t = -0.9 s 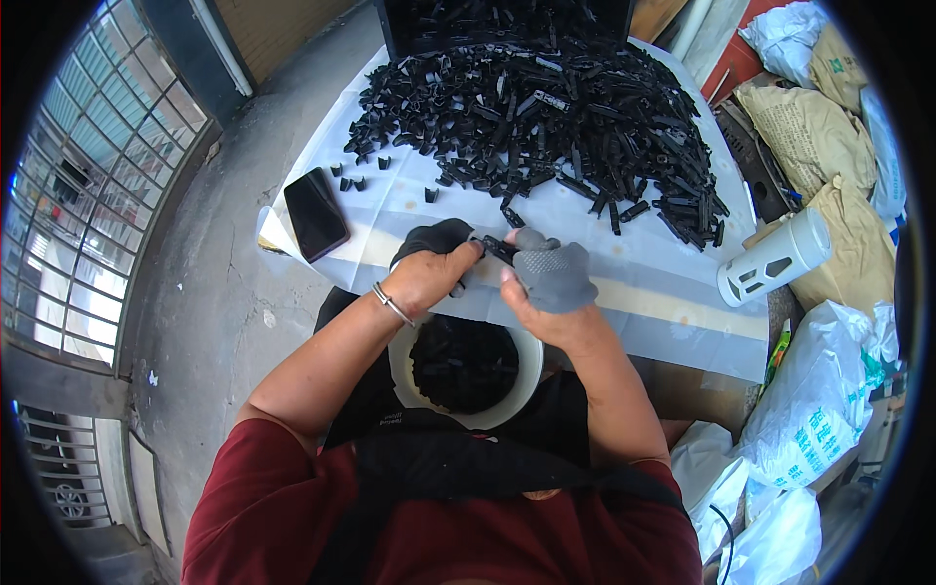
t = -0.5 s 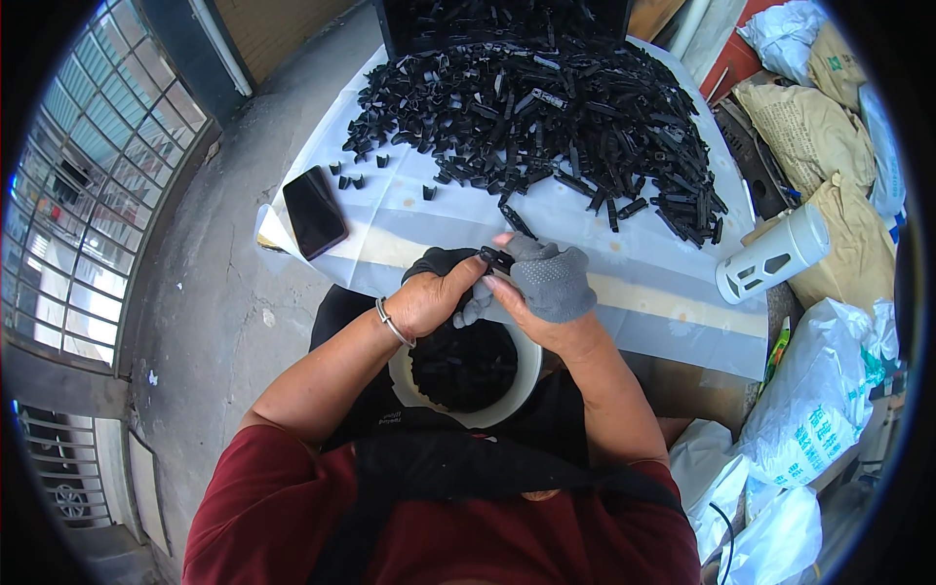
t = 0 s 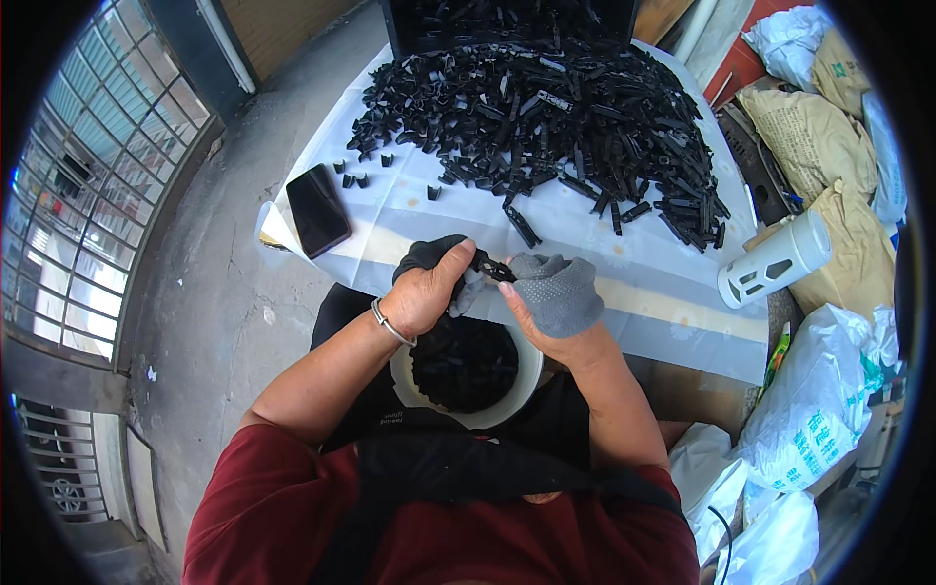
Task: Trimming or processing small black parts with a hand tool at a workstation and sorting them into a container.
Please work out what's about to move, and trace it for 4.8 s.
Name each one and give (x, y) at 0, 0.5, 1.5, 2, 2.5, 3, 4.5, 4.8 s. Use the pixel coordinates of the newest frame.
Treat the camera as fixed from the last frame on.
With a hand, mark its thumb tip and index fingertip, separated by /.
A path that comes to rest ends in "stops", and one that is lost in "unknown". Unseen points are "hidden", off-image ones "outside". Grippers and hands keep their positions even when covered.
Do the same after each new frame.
long black plastic part: (493, 268) (473, 283) hidden hidden hidden hidden hidden hidden
long black plastic part: (522, 225) (522, 225) (476, 263) (487, 264) (456, 268) hidden hidden hidden
long black plastic part: hidden hidden hidden hidden hidden hidden (487, 265) (470, 282)
left hand: (463, 238)/(472, 268) (464, 262)/(459, 276) (471, 254)/(478, 261) (468, 238)/(469, 267) (453, 254)/(446, 267) (451, 195)/(458, 188) (470, 243)/(467, 270) (463, 268)/(458, 288)
right hand: (505, 289)/(510, 267) (475, 299)/(490, 287) (478, 277)/(488, 256) (494, 278)/(505, 271) (466, 279)/(474, 266) (527, 213)/(520, 203) (491, 286)/(497, 272) (470, 298)/(479, 287)

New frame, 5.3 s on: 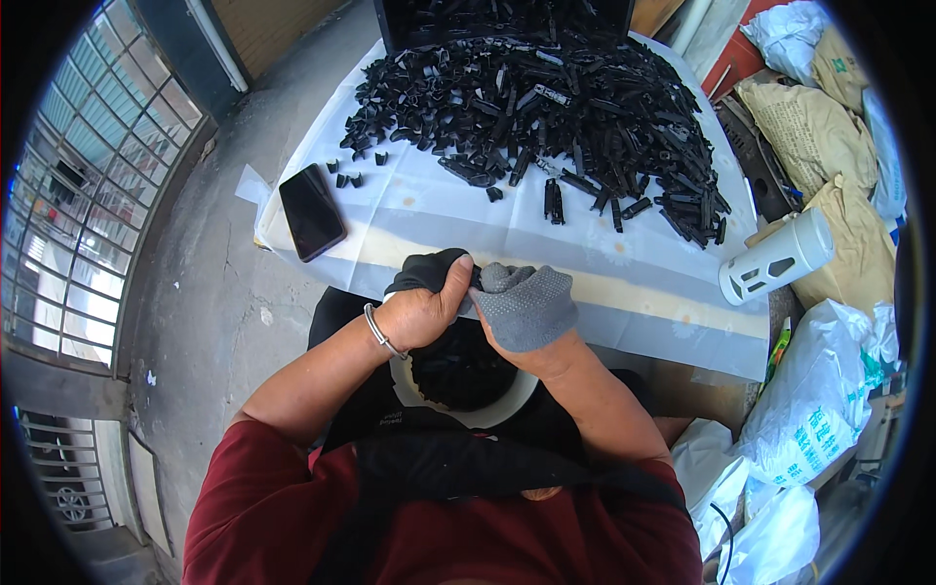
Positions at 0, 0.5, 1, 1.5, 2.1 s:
long black plastic part: (557, 203) (538, 228) (518, 254) (496, 282) (477, 289)
long black plastic part: (548, 199) (548, 199) (532, 222) stops
small black plastic clip: (494, 193) (493, 196) (494, 219) stops
left hand: (467, 259)/(467, 280) (483, 181)/(489, 160) (460, 209)/(466, 193) (480, 278)/(477, 233) (470, 262)/(482, 275)
right hand: (475, 292)/(492, 291) (555, 218)/(561, 197) (565, 233)/(572, 227) (500, 296)/(500, 268) (477, 299)/(486, 269)

